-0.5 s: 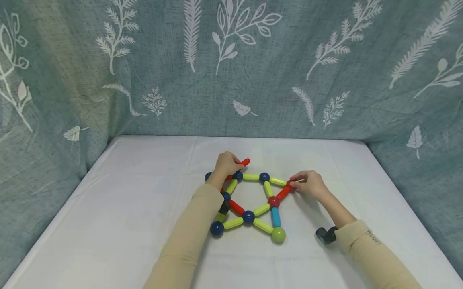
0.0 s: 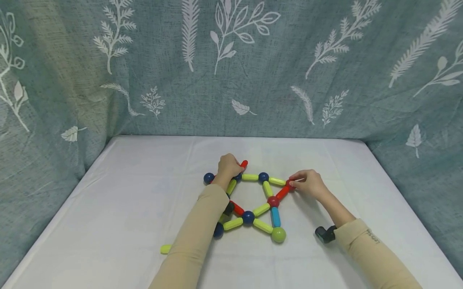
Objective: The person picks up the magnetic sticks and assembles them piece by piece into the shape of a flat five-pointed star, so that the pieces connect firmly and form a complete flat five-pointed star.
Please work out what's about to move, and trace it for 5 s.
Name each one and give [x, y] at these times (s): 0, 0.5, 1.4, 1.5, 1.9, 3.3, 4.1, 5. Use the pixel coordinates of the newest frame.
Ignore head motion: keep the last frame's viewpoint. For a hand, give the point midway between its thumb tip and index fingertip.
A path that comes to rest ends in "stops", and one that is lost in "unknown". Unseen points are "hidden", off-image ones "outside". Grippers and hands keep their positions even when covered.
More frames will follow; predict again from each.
red magnetic stick: [243, 165] [242, 167] [242, 167] [242, 167] [239, 168] [213, 189] stops
lime green magnetic stick: [167, 250] [167, 250] [167, 250] [167, 250] [167, 250] [167, 250] [172, 250] [212, 177]
left hand: [232, 169] [224, 165] [202, 175] [202, 176] [201, 179] [206, 229] [163, 249] [201, 176]
right hand: [279, 180] [279, 180] [268, 197] [264, 215] [264, 229] [275, 180] stops

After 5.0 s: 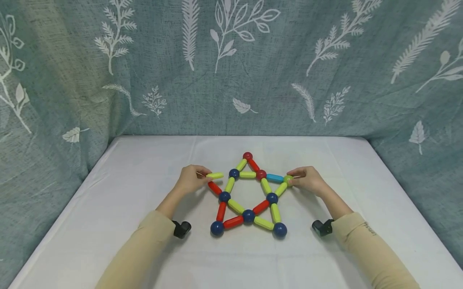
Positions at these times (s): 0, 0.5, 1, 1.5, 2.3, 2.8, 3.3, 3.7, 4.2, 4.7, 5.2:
red magnetic stick: [215, 188] [215, 188] [215, 188] [215, 188] [216, 177] [233, 167] [244, 167] stops
lime green magnetic stick: [214, 176] [221, 174] [221, 175] [221, 175] [227, 168] [247, 163] [259, 167] stops
lime green magnetic ball: [316, 185] [316, 185] [316, 185] [316, 185] [316, 185] [316, 185] [316, 185] [316, 185] [316, 185] [316, 184] [291, 163]
left hand: [203, 175] [209, 173] [209, 173] [216, 213] [203, 211] [202, 188] [207, 180] stops
right hand: [277, 176] [277, 176] [278, 176] [277, 176] [278, 187] [278, 215] [273, 232] [276, 226] [305, 178] [304, 181] [281, 161]

